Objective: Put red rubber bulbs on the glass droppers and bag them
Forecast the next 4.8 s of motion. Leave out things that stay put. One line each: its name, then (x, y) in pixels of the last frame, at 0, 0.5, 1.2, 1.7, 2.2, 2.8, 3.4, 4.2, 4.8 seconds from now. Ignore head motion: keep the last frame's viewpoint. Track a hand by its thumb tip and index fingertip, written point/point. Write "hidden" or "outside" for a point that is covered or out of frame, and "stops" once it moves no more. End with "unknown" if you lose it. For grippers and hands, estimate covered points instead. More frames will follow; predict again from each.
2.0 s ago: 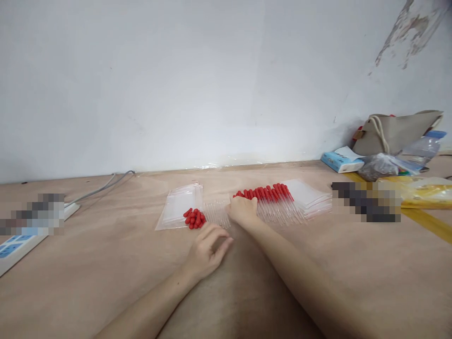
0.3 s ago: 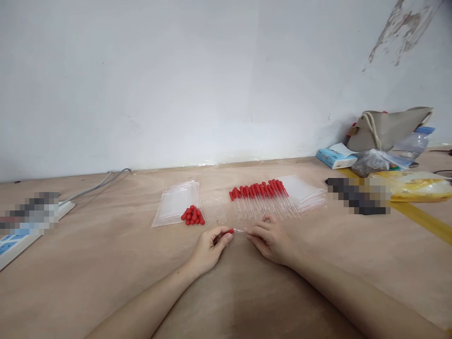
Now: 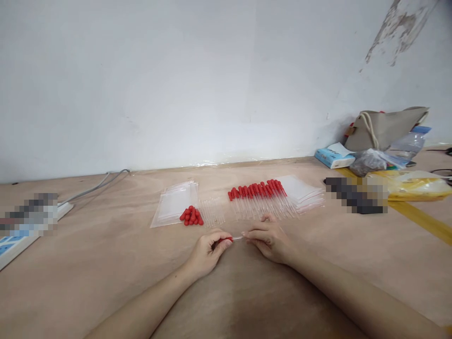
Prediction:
red rubber bulb: (228, 239) (228, 244) (237, 194) (231, 195) hidden hidden hidden hidden hidden
clear glass dropper tube: (242, 237) (242, 243) (245, 209) (237, 209) hidden hidden hidden hidden hidden
red rubber bulb: hidden hidden hidden hidden hidden (210, 207) (226, 230) (229, 241) (224, 236)
clear glass dropper tube: hidden hidden hidden hidden hidden (250, 208) (246, 229) (244, 238) (238, 236)
left hand: (230, 240)/(234, 242) (233, 246)/(236, 250) (232, 246)/(235, 245) (231, 247)/(235, 245) (195, 205)/(191, 206) (205, 213)/(206, 209) (229, 233)/(232, 233) (231, 242)/(236, 241) (228, 237)/(231, 231)
right hand: (251, 236)/(244, 239) (250, 241)/(244, 243) (246, 203)/(247, 211) (233, 199)/(239, 205) (221, 206)/(225, 209) (256, 215)/(250, 210) (254, 233)/(250, 234) (251, 237)/(243, 238) (246, 237)/(244, 240)

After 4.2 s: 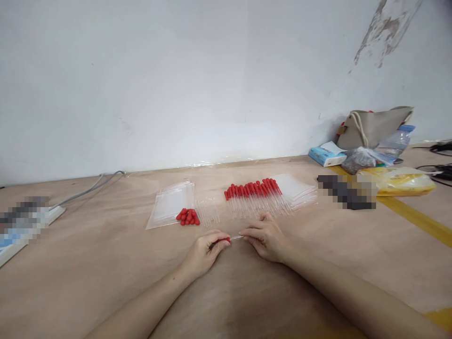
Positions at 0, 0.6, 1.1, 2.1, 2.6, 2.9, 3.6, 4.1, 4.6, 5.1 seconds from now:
red rubber bulb: (225, 240) (220, 235) (241, 191) hidden hidden hidden hidden hidden hidden hidden
clear glass dropper tube: (240, 236) (235, 235) (246, 204) hidden hidden hidden hidden hidden hidden hidden
red rubber bulb: hidden hidden hidden hidden (185, 209) (186, 209) (214, 215) (223, 226) (224, 237) (222, 239)
clear glass dropper tube: hidden hidden hidden hidden (244, 215) (244, 217) (244, 221) (241, 225) (240, 233) (238, 238)
left hand: (228, 241)/(232, 240) (224, 237)/(228, 230) (225, 241)/(227, 239) (185, 205)/(181, 208) (185, 206)/(181, 211) (184, 207)/(181, 212) (211, 218)/(208, 215) (224, 231)/(227, 226) (226, 238)/(230, 237) (228, 240)/(230, 240)
right hand: (247, 235)/(240, 237) (242, 236)/(240, 239) (243, 202)/(246, 210) (218, 207)/(221, 210) (251, 220)/(249, 217) (253, 224)/(247, 218) (252, 224)/(245, 224) (248, 230)/(243, 229) (247, 233)/(240, 234) (243, 235)/(239, 238)

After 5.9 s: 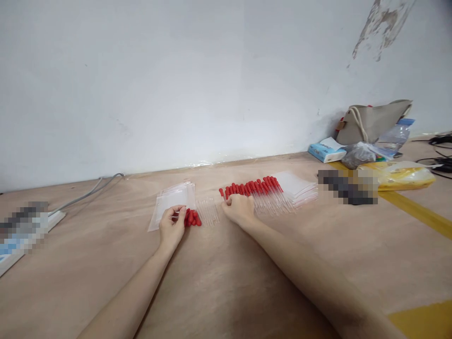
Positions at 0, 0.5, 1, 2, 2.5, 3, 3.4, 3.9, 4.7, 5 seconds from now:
red rubber bulb: hidden hidden (186, 211) (222, 226) (220, 230) (222, 238) (223, 239) (229, 192) hidden hidden
clear glass dropper tube: hidden hidden (214, 206) (238, 226) (235, 231) (236, 234) (236, 238) (235, 205) hidden hidden
left hand: (185, 208)/(185, 208) (185, 208)/(182, 210) (185, 209)/(182, 213) (222, 230)/(227, 226) (223, 231)/(226, 230) (226, 238)/(230, 239) (227, 239)/(231, 240) (184, 208)/(185, 204) stops
right hand: (227, 202)/(230, 209) (216, 205)/(220, 209) (214, 206)/(218, 210) (244, 230)/(238, 227) (242, 233)/(235, 233) (243, 234)/(237, 237) (239, 236)/(235, 238) (235, 205)/(237, 212) (215, 207)/(220, 210) (212, 210)/(215, 210)

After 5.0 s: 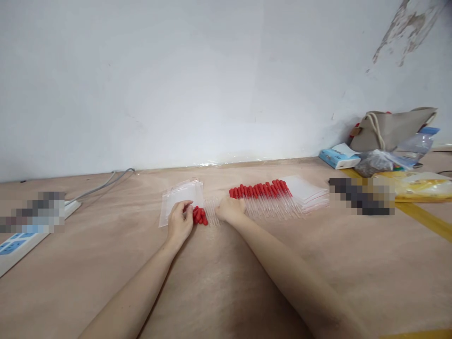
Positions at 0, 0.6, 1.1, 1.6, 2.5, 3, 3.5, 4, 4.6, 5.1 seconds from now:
red rubber bulb: hidden (195, 215) (197, 206) (230, 224) (232, 234) (232, 241) (230, 239) (235, 189) hidden hidden
clear glass dropper tube: hidden (254, 208) (263, 218) (250, 225) (247, 235) (247, 239) (245, 238) (240, 202) hidden hidden
left hand: (192, 207)/(193, 204) (199, 218)/(202, 213) (194, 213)/(197, 205) (230, 229)/(229, 226) (231, 236)/(237, 234) (236, 243)/(240, 242) (235, 242)/(240, 241) (198, 208)/(196, 205) (194, 209)/(196, 207) (192, 208)/(194, 214)
right hand: (219, 209)/(222, 210) (256, 214)/(257, 216) (266, 222)/(266, 224) (258, 230)/(250, 226) (257, 236)/(244, 236) (258, 239)/(247, 240) (253, 240)/(244, 241) (239, 199)/(240, 206) (223, 204)/(227, 208) (217, 205)/(221, 208)

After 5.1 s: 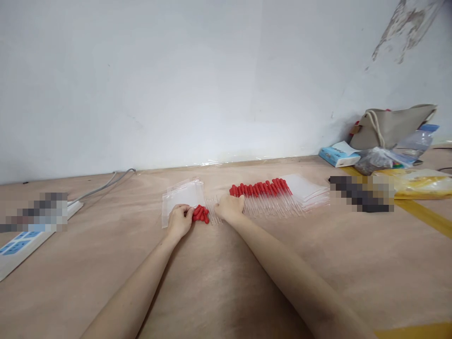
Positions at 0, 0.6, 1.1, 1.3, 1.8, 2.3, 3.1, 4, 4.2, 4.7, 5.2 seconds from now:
red rubber bulb: (194, 210) (212, 205) (233, 232) (233, 227) (233, 232) (233, 241) (253, 186) hidden hidden hidden hidden
clear glass dropper tube: hidden (251, 215) (250, 227) (250, 229) (249, 234) (249, 239) (258, 197) hidden hidden hidden hidden
red rubber bulb: hidden hidden hidden hidden hidden hidden hidden (196, 211) (198, 207) (218, 214) (231, 225)
clear glass dropper tube: hidden hidden hidden hidden hidden hidden hidden hidden (218, 203) (253, 217) (248, 228)
left hand: (193, 208)/(195, 213) (203, 209)/(208, 207) (234, 233)/(234, 233) (233, 230)/(234, 229) (236, 234)/(239, 230) (240, 243)/(243, 242) (197, 209)/(196, 207) (199, 209)/(198, 214) (199, 209)/(200, 213) (215, 218)/(218, 211) (232, 229)/(236, 224)
right hand: (218, 204)/(221, 207) (258, 220)/(254, 217) (259, 232)/(252, 230) (258, 234)/(252, 232) (257, 237)/(248, 236) (255, 238)/(247, 238) (259, 193)/(262, 201) (216, 208)/(220, 210) (219, 205)/(223, 210) (259, 223)/(251, 218) (253, 231)/(247, 229)

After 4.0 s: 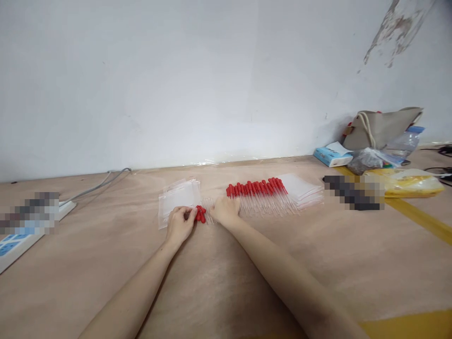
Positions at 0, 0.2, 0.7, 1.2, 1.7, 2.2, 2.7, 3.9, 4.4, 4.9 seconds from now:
red rubber bulb: (193, 211) (195, 207) (214, 214) (228, 224) (230, 234) (228, 238) (227, 234) (229, 203) (250, 188) hidden
clear glass dropper tube: hidden (215, 203) (249, 216) (245, 227) (245, 232) (242, 237) (242, 234) (245, 211) (254, 199) hidden
left hand: (195, 209)/(195, 214) (196, 208)/(196, 212) (211, 217)/(214, 211) (228, 228)/(233, 223) (232, 234)/(237, 234) (235, 239)/(235, 238) (232, 236)/(231, 235) (212, 218)/(213, 209) (198, 211)/(195, 210) (195, 211)/(195, 211)
right hand: (212, 207)/(217, 210) (216, 204)/(220, 209) (255, 222)/(247, 217) (249, 230)/(243, 228) (252, 231)/(242, 232) (246, 235)/(243, 239) (246, 236)/(244, 237) (248, 213)/(250, 221) (248, 195)/(253, 204) (214, 207)/(219, 211)

